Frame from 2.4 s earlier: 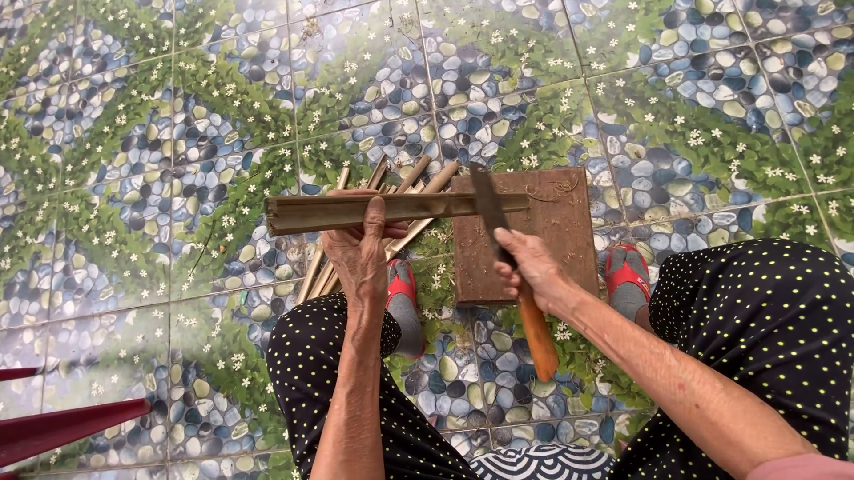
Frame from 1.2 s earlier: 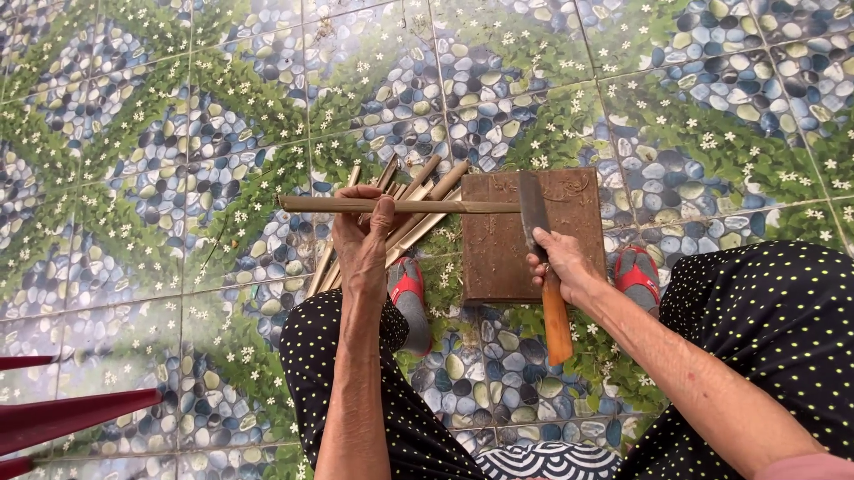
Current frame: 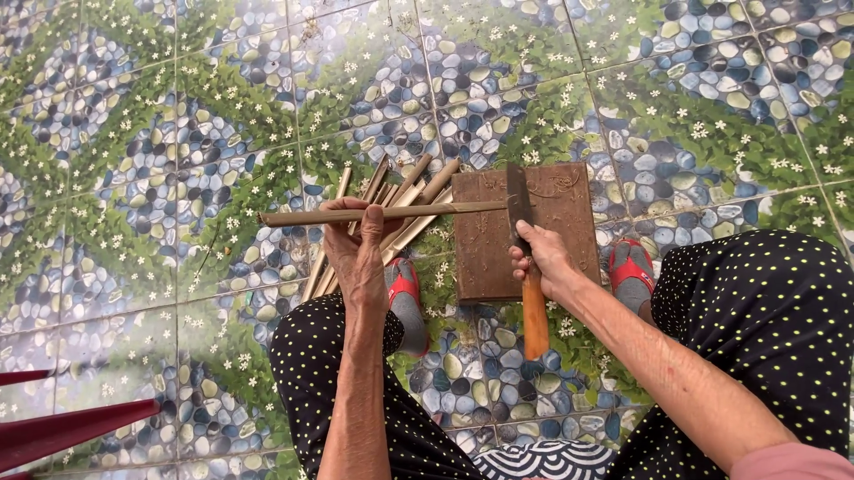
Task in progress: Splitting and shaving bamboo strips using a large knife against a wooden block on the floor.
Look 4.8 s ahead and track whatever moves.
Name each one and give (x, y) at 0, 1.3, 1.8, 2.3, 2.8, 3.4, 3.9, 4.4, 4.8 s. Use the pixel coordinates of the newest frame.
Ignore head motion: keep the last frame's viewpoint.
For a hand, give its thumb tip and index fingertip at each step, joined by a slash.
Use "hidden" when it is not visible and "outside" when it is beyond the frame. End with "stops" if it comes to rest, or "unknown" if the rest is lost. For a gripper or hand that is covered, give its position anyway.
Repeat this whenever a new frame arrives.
large knife with orange wooden handle: (527, 261) (543, 268) (532, 266) (518, 273) (519, 264) (497, 271) (502, 265) (488, 274) (535, 263)
left hand: (375, 200)/(365, 205) (366, 177)/(358, 186) (371, 188)/(360, 194) (376, 193)/(366, 200) (377, 195)/(367, 202) (376, 197)/(368, 204) (385, 195)/(373, 207) (379, 197)/(370, 207) (374, 202)/(367, 191)
right hand: (519, 223)/(520, 232) (536, 235)/(532, 238) (520, 229)/(518, 234) (505, 232)/(504, 238) (505, 227)/(506, 233) (479, 231)/(482, 239) (485, 227)/(488, 237) (472, 236)/(471, 248) (524, 230)/(524, 236)

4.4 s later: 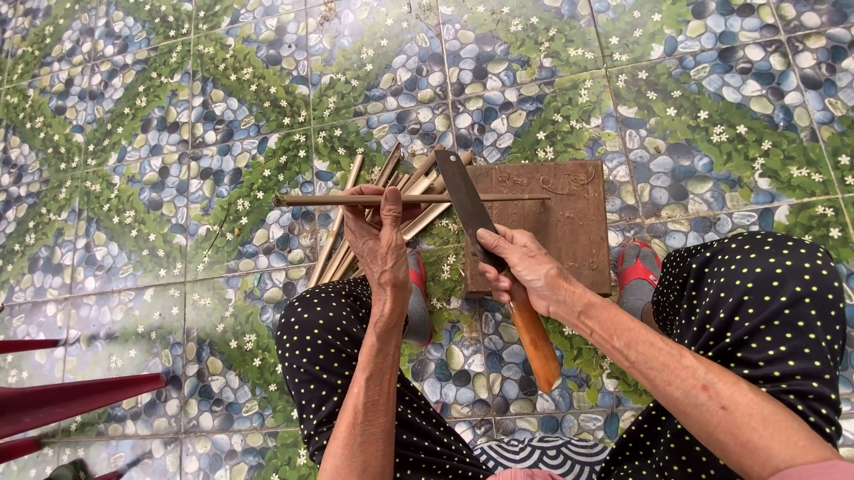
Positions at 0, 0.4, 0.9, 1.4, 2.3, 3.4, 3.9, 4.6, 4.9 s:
large knife with orange wooden handle: (496, 268) (544, 260) (537, 263) (541, 259) (549, 255) (548, 261) (536, 264) (523, 266) (518, 263)
long tapered bamboo strip: (411, 199) (407, 202) (414, 201) (418, 203) (425, 200) (427, 198) (432, 201) stops
left hand: (393, 186)/(383, 195) (388, 190)/(381, 179) (401, 190)/(392, 176) (417, 198)/(413, 186) (416, 195)/(415, 185) (427, 195)/(428, 184) stops
right hand: (482, 229)/(481, 242) (534, 226)/(534, 232) (524, 225)/(524, 232) (529, 220)/(530, 226) (537, 214)/(540, 221) (536, 220)/(539, 228) (523, 217)/(528, 227) (503, 217)/(508, 229) (500, 218)/(505, 230)

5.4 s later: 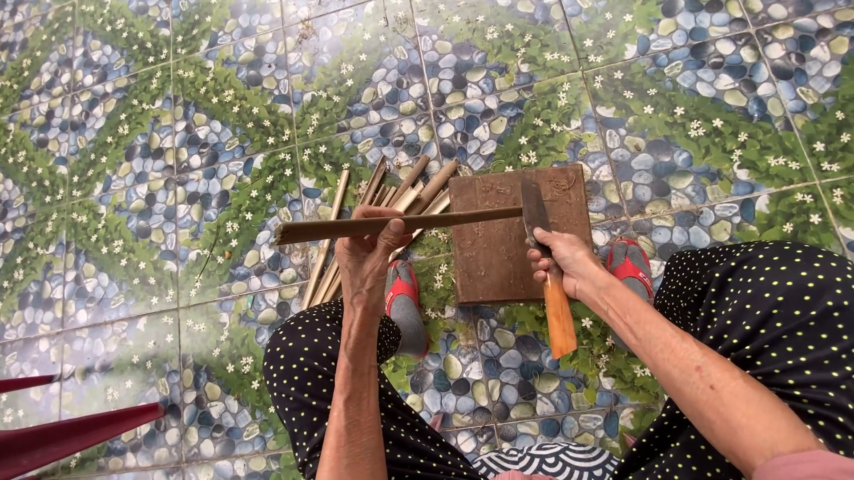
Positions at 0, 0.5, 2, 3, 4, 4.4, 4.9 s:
large knife with orange wooden handle: (546, 263) (549, 269) (516, 280) (525, 270) (538, 255) (527, 267) (506, 267)
long tapered bamboo strip: (407, 223) (395, 223) (388, 225) (417, 222) stops
left hand: (400, 215)/(399, 214) (366, 212)/(356, 217) (372, 214)/(355, 216) (392, 212)/(377, 216) (398, 220)/(382, 223) stops
right hand: (534, 229)/(536, 236) (535, 236)/(536, 242) (500, 241)/(506, 251) (513, 229)/(515, 240) (526, 220)/(526, 231) (509, 228)/(514, 238) (492, 233)/(497, 243)

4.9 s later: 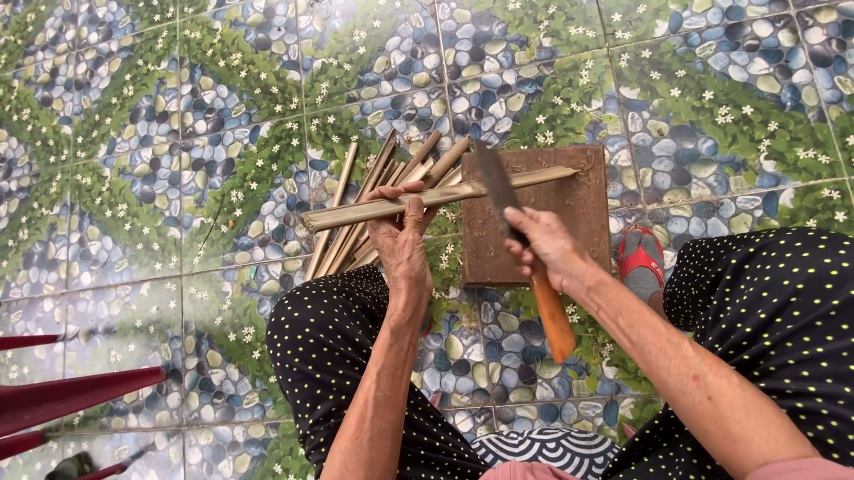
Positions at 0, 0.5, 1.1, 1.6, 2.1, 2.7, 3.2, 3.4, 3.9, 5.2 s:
large knife with orange wooden handle: (522, 248) (536, 242) (517, 255) (539, 238) (519, 257) (526, 256) (522, 259) (519, 253) (531, 242) (569, 224)
right hand: (509, 211)/(513, 223) (528, 206)/(524, 219) (502, 214)/(506, 226) (524, 204)/(523, 218) (503, 218)/(504, 233) (512, 218)/(510, 233) (513, 220)/(512, 234) (509, 214)/(509, 228) (514, 208)/(515, 218) (567, 188)/(561, 196)

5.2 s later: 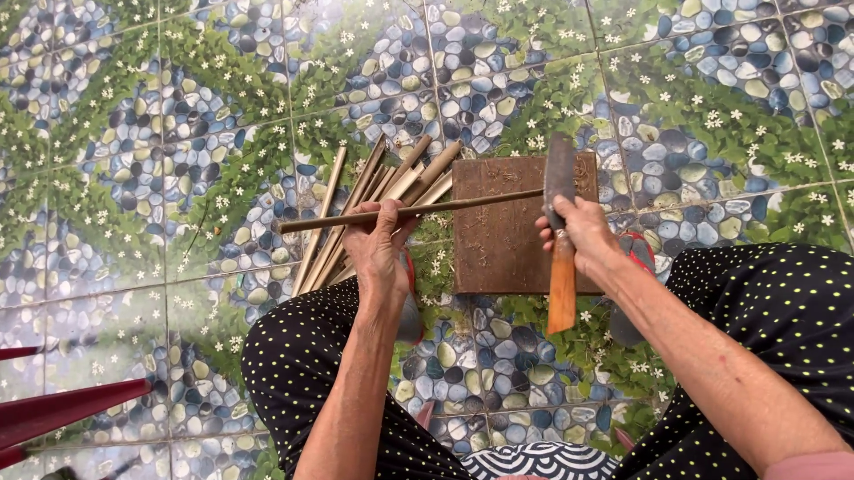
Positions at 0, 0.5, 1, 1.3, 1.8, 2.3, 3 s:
large knife with orange wooden handle: (560, 235) (562, 241) (532, 254) (503, 269) (529, 255) (526, 263) (541, 249)
left hand: (390, 197)/(379, 205) (391, 196)/(379, 206) (392, 199)/(379, 209) (392, 201)/(380, 212) (389, 201)/(379, 213) (398, 205)/(385, 217) (390, 201)/(373, 187)
right hand: (558, 199)/(552, 206) (555, 205)/(548, 214) (516, 217)/(515, 226) (488, 234)/(488, 246) (525, 217)/(517, 226) (509, 228)/(508, 237) (534, 214)/(525, 223)

